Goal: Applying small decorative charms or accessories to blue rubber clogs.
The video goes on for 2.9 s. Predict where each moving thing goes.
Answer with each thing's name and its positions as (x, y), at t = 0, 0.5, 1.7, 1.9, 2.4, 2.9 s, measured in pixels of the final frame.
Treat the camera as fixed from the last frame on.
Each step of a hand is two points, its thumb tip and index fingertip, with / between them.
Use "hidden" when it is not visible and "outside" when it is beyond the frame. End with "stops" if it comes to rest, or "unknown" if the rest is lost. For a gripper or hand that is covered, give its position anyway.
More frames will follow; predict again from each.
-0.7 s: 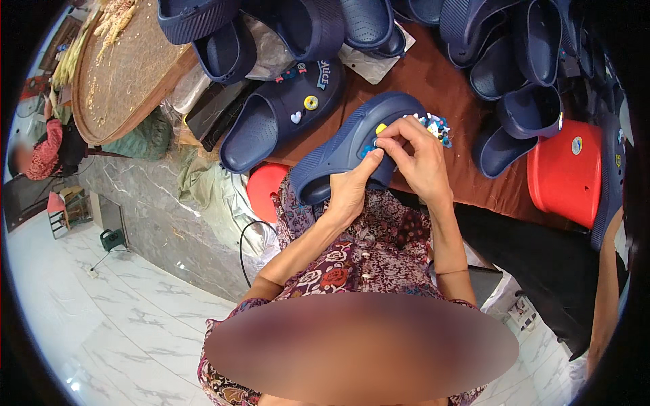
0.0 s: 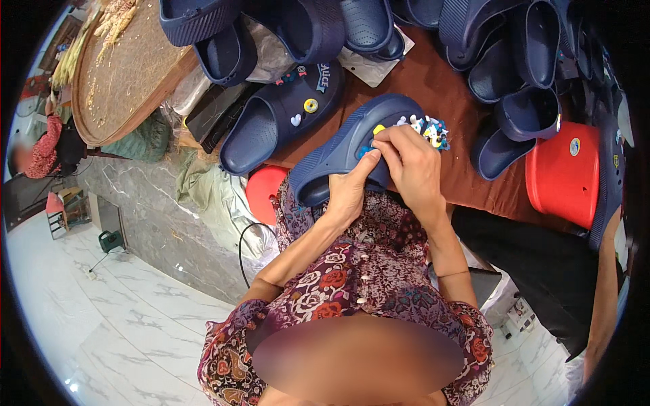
navy blue clog with charms: (351, 147) (351, 148) (353, 147) (352, 145) (366, 134) (368, 131)
small pink and white round charm: (372, 143) hidden (379, 142) (374, 139) (351, 120) (351, 118)
left hand: (374, 154)/(366, 139) (371, 154)/(365, 137) (357, 150)/(365, 141) (368, 147)/(364, 131) (343, 119)/(353, 119) (335, 143)/(350, 143)
right hand: (379, 145)/(384, 141) (386, 160)/(378, 140) (396, 154)/(401, 142) (386, 156)/(386, 138) (425, 149)/(424, 137) (363, 180)/(390, 162)

